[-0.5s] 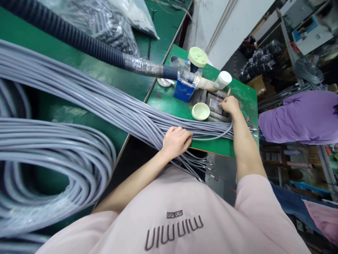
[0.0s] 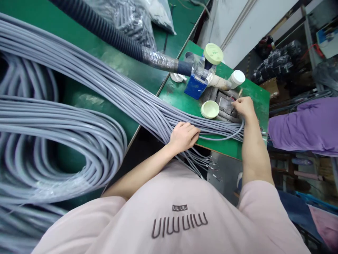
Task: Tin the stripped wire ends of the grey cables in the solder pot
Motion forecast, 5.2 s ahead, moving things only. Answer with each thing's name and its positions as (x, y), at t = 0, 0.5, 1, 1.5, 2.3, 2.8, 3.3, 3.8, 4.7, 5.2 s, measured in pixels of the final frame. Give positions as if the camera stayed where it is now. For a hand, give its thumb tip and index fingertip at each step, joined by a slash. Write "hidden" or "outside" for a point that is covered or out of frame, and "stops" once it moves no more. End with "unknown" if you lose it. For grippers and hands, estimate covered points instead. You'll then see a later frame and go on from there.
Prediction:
grey cable with stripped wire ends: (231, 136) (241, 163) (230, 179) (223, 169) (224, 167) (220, 171) (220, 170) (223, 168) (222, 171) (239, 142)
left hand: (198, 133)/(198, 133) (197, 134)/(197, 133) (232, 155)/(230, 149) (228, 148)/(223, 154) (227, 164)/(227, 166) (218, 152)/(221, 154) (218, 149)/(220, 151) (224, 156)/(224, 154) (219, 142)/(220, 146) (193, 126)/(194, 125)
right hand: (233, 104)/(234, 106) (248, 131)/(248, 139) (233, 150)/(230, 157) (220, 165)/(216, 170) (229, 148)/(226, 149) (234, 153)/(231, 151) (227, 157)/(224, 153) (226, 141)/(227, 146) (217, 155)/(216, 149) (236, 108)/(231, 104)

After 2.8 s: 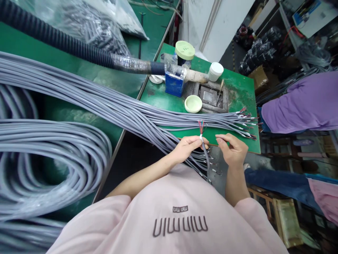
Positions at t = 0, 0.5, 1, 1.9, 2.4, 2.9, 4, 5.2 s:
grey cable with stripped wire ends: (208, 159) (207, 158) (209, 155) (209, 158) (222, 127) (215, 123) (219, 109) (212, 164)
left hand: (202, 140)/(208, 143) (202, 138)/(206, 140) (209, 144)/(211, 143) (201, 130)/(204, 135) (175, 121)/(176, 119) (177, 123)/(179, 121) (177, 124)/(178, 122) (207, 139)/(207, 150)
right hand: (218, 139)/(215, 137) (212, 144)/(207, 140) (207, 128)/(209, 133) (203, 144)/(198, 137) (211, 94)/(207, 92) (198, 93)/(196, 95) (219, 82)/(218, 85) (213, 157)/(204, 152)

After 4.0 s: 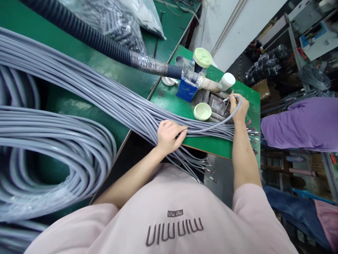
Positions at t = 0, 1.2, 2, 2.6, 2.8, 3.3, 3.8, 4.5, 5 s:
grey cable with stripped wire ends: (226, 120) (219, 179) (220, 175) (219, 173) (219, 173) (219, 174) (222, 180) hidden hidden
grey cable with stripped wire ends: hidden hidden hidden hidden hidden hidden hidden (196, 161) (221, 145)
left hand: (186, 131)/(187, 130) (217, 154)/(214, 163) (217, 153)/(211, 167) (217, 155)/(212, 166) (217, 154)/(212, 164) (217, 155)/(212, 163) (217, 161)/(216, 163) (196, 146)/(194, 141) (201, 149)/(200, 142)
right hand: (231, 95)/(228, 97) (218, 170)/(213, 167) (213, 172)/(213, 169) (213, 171)/(212, 168) (213, 171)/(212, 167) (213, 172)/(212, 168) (227, 172)/(225, 166) (195, 159)/(190, 153) (245, 146)/(241, 144)

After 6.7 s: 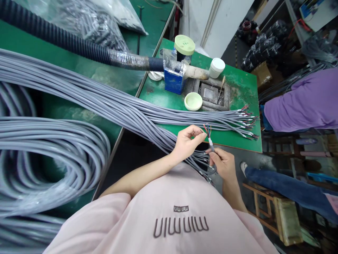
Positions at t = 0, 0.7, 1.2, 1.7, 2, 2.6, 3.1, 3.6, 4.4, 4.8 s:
grey cable with stripped wire ends: (215, 168) (214, 154) (220, 165) (215, 162) (214, 156) (212, 143) (214, 142) (221, 134) stops
left hand: (207, 133)/(202, 136) (210, 132)/(205, 132) (213, 147)/(213, 148) (212, 135)/(208, 136) (204, 130)/(205, 131) (190, 130)/(191, 129) stops
right hand: (211, 153)/(206, 153) (209, 153)/(204, 152) (216, 144)/(207, 140) (216, 137)/(213, 134) (209, 122)/(207, 125) (197, 99)/(197, 102) (201, 97)/(200, 99) (218, 92)/(217, 92) stops

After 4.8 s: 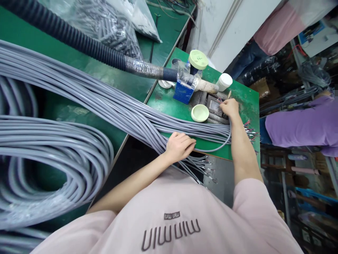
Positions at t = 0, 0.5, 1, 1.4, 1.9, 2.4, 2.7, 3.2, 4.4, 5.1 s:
grey cable with stripped wire ends: (222, 145) (230, 156) (235, 177) (230, 179) (221, 181) (213, 185) (209, 185) (211, 186) (206, 179) (239, 146)
right hand: (222, 106)/(221, 106) (229, 114)/(228, 119) (236, 151)/(232, 150) (227, 154)/(224, 160) (221, 162)/(223, 143) (220, 157)/(216, 158) (245, 148)/(241, 152) (231, 149)/(225, 155) (204, 166)/(199, 163) (230, 113)/(224, 110)

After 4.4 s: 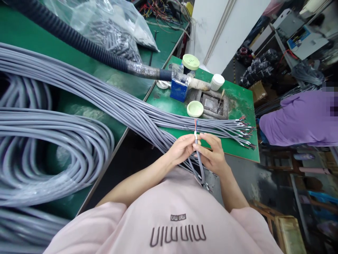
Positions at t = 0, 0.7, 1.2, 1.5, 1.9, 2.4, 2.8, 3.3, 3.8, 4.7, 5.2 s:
grey cable with stripped wire ends: (201, 164) (232, 133) (223, 127) (221, 126) (221, 127) (229, 127) (226, 120) (225, 118) (225, 118) (219, 112) (229, 118)
left hand: (196, 137)/(199, 141) (180, 127)/(181, 126) (180, 128)/(181, 127) stops
right hand: (199, 153)/(193, 148) (220, 102)/(215, 101) (207, 96)/(204, 99) (204, 96)/(202, 99) (204, 96)/(201, 99) (223, 93)/(219, 94) (228, 93)/(225, 95) (226, 93)/(223, 95) (227, 93)/(223, 95) (224, 90)/(223, 94) (228, 89)/(224, 91)

